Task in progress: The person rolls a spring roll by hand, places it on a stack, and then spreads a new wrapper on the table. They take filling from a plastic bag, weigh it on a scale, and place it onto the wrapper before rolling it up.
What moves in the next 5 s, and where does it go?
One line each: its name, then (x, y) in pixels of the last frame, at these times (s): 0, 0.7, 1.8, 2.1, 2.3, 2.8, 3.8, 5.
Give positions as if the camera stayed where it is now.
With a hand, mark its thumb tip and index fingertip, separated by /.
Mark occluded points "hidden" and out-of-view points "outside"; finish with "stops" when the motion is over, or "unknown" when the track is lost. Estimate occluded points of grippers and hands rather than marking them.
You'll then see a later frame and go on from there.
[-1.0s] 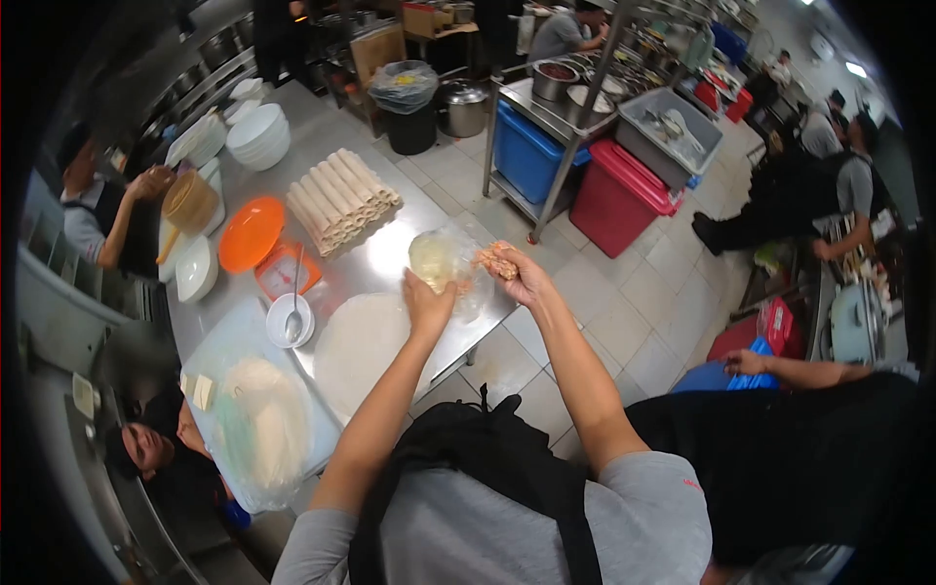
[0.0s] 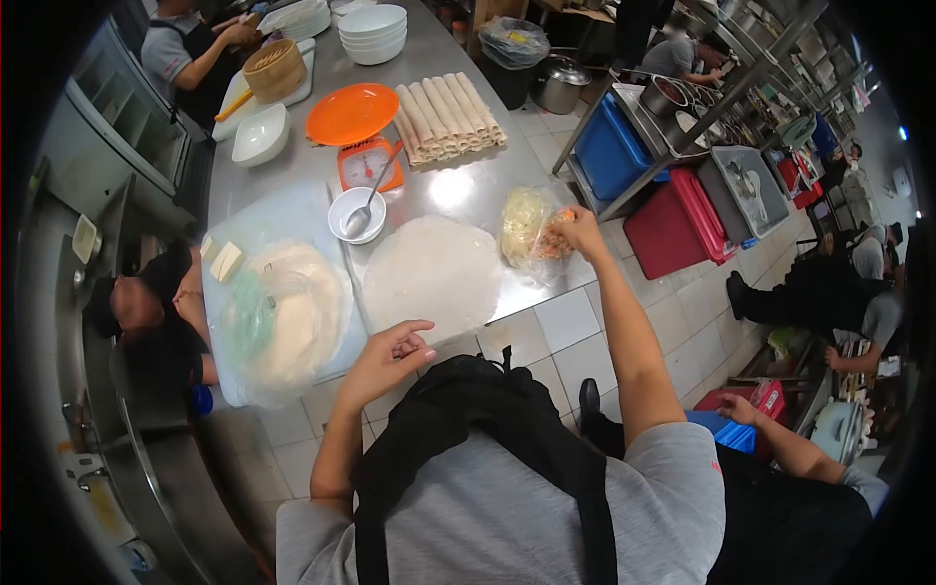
portion of minced meat filling: (559, 225) (566, 230) (571, 216) (495, 139) (357, 94) (349, 114) stops
left hand: (433, 356)/(434, 330) (382, 356)/(384, 326) (365, 378)/(365, 344) (352, 391)/(350, 359) (343, 409)/(338, 380) (337, 454)/(327, 432) (319, 450)/(307, 429) (323, 420)/(318, 399)
right hand: (554, 225)/(556, 217) (561, 229)/(564, 218) (569, 202)/(568, 195) (493, 128)/(488, 122) (355, 85)/(349, 87) (334, 99)/(333, 89) (348, 115)/(350, 101) (554, 226)/(554, 220)

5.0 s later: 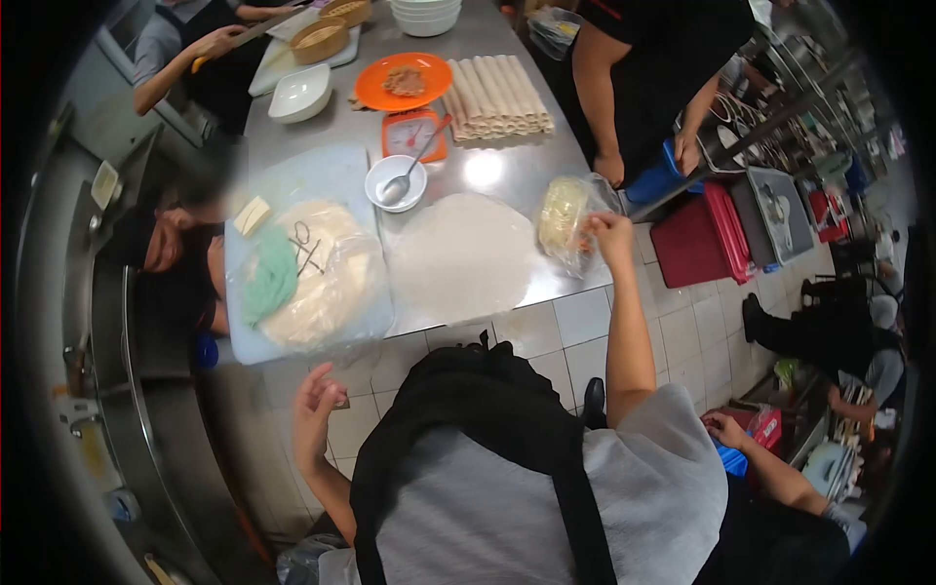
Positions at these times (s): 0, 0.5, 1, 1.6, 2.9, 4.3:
portion of minced meat filling: (404, 82) (404, 82) (404, 82) (404, 82) (399, 81) (465, 266)
left hand: (338, 388)/(335, 365) (324, 410)/(317, 388) (324, 434)/(317, 415) (323, 427)/(315, 407) (325, 421)/(317, 401) (461, 283)/(456, 250)
right hand: (593, 221)/(593, 215) (533, 127)/(528, 118) (408, 88)/(413, 70) (461, 53)/(457, 51) (382, 78)/(396, 55) (471, 278)/(464, 258)

